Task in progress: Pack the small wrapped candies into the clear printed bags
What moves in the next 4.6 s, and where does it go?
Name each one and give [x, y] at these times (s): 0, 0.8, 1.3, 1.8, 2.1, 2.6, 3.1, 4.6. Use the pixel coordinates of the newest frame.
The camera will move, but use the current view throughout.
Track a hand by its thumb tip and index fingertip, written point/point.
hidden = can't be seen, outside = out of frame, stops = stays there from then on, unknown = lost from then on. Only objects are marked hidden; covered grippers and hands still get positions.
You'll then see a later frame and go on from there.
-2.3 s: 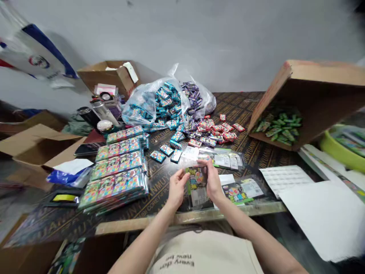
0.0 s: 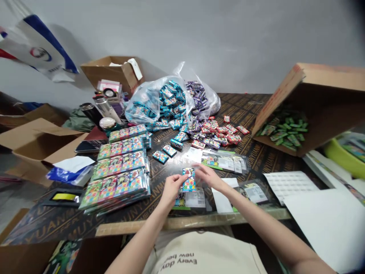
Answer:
clear printed bag: [188, 199] [189, 189] [194, 181] [189, 180] [191, 177] [191, 179] [191, 179] [189, 182]
blue wrapped candy: [189, 179] [212, 181] [203, 182] hidden hidden hidden hidden hidden
purple wrapped candy: hidden hidden hidden [213, 145] [212, 144] [199, 169] [202, 175] hidden
left hand: [189, 175]/[188, 183] [191, 201]/[196, 175] [193, 194]/[190, 166] [190, 194]/[191, 171] [193, 192]/[191, 169] [197, 170]/[191, 161] [200, 173]/[200, 172] [193, 196]/[193, 172]
right hand: [195, 176]/[190, 174] [212, 192]/[211, 174] [204, 196]/[206, 169] [201, 145]/[204, 139] [216, 149]/[213, 139] [208, 179]/[205, 159] [199, 189]/[199, 162] [198, 145]/[198, 137]

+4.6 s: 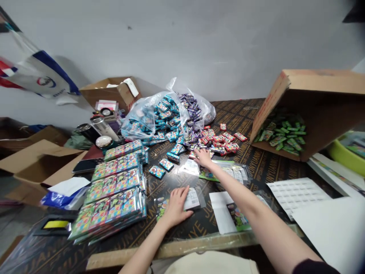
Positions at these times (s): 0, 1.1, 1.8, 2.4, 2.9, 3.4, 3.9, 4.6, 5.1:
clear printed bag: [184, 201] [190, 195] [190, 189] [188, 197] [190, 197] [182, 199] [182, 202] [182, 202] [183, 199]
red wrapped candy: [194, 156] [209, 180] [206, 183] hidden hidden hidden hidden hidden hidden
green wrapped candy: hidden hidden hidden hidden hidden [246, 150] [190, 181] [182, 195] [202, 188]
handful of green wrapped candies: hidden hidden hidden hidden hidden [257, 151] [250, 161] stops
left hand: [192, 213]/[191, 187] [197, 205]/[193, 180] [193, 198]/[187, 173] [195, 210]/[191, 186] [200, 210]/[192, 186] [191, 203]/[187, 185] [190, 189]/[188, 186] [183, 191]/[183, 187] [189, 205]/[184, 182]
right hand: [195, 156]/[194, 148] [208, 193]/[208, 170] [206, 193]/[210, 171] unknown

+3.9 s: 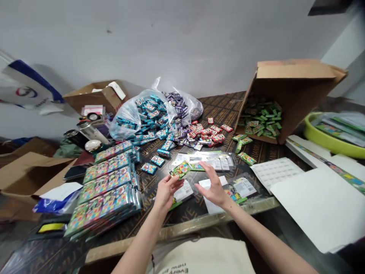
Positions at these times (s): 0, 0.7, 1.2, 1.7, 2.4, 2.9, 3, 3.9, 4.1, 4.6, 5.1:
clear printed bag: [180, 194] [180, 194] [178, 193] [177, 190] [187, 198] [182, 196] [182, 195] [185, 192] [182, 190] [178, 187] [178, 187]
green wrapped candy: [180, 170] [175, 186] [194, 176] [192, 175] hidden hidden hidden hidden hidden hidden hidden
small white sticker sheet: [212, 196] [212, 196] [212, 196] [212, 196] [212, 196] [212, 196] [212, 196] [212, 196] [210, 189] [193, 174] [190, 170]
left hand: [181, 177]/[179, 176] [175, 181]/[174, 178] [183, 196]/[176, 175] [175, 204]/[170, 174] [172, 182]/[179, 182] [174, 180]/[175, 178] [174, 181]/[175, 178] [179, 177]/[182, 177] [175, 172]/[176, 171] [186, 171]/[189, 172] [184, 177]/[175, 163]
right hand: [197, 184]/[198, 164] [186, 200]/[184, 176] [196, 190]/[192, 169] [198, 190]/[191, 167] [183, 171]/[188, 164] [171, 176]/[170, 165] [167, 176]/[166, 164] [201, 170]/[196, 166] [214, 173]/[214, 171] [208, 180]/[206, 178] [202, 173]/[201, 162]

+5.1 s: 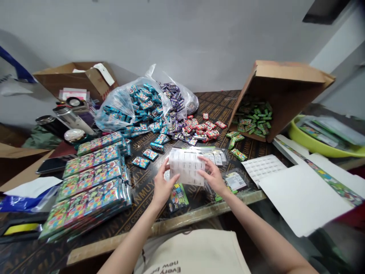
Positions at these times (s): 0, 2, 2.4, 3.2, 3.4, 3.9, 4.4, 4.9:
small white sticker sheet: [187, 167] hidden [182, 188] [198, 182] [192, 178] [203, 181] [201, 186] [203, 183]
clear printed bag: [229, 184] [229, 184] [229, 184] [229, 184] [224, 182] [227, 176] [223, 178] [218, 182]

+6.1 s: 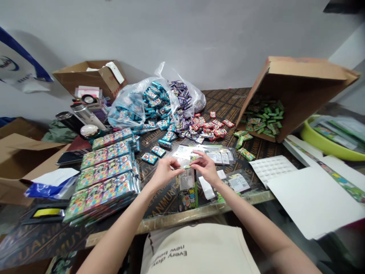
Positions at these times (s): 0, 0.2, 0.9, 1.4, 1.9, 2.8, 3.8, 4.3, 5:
clear printed bag: [188, 188] [188, 188] [190, 188] [187, 188] [186, 187] [178, 173] [179, 192] stops
left hand: [185, 169]/[180, 169] [184, 169]/[180, 169] [183, 170]/[185, 171] [181, 172]/[182, 173] [180, 172]/[180, 167] [182, 172]/[183, 159] [176, 171]/[174, 172] [178, 176]/[181, 173] [179, 179]/[180, 180]
right hand: [192, 166]/[193, 153] [192, 168]/[192, 154] [197, 160]/[195, 151] [183, 168]/[187, 169] [189, 164]/[188, 157] [207, 177]/[207, 179] [183, 169]/[183, 159] [188, 173]/[189, 162] [191, 174]/[189, 164]

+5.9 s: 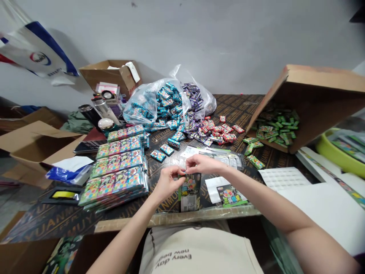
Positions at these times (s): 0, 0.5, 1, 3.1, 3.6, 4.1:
clear printed bag: [189, 191] [189, 190] [158, 130] [158, 142] stops
left hand: [186, 178]/[185, 178] [190, 179]/[188, 173] [171, 124]/[174, 117] unknown
right hand: [187, 173]/[190, 174] [187, 162]/[186, 156] [167, 147]/[170, 140] unknown

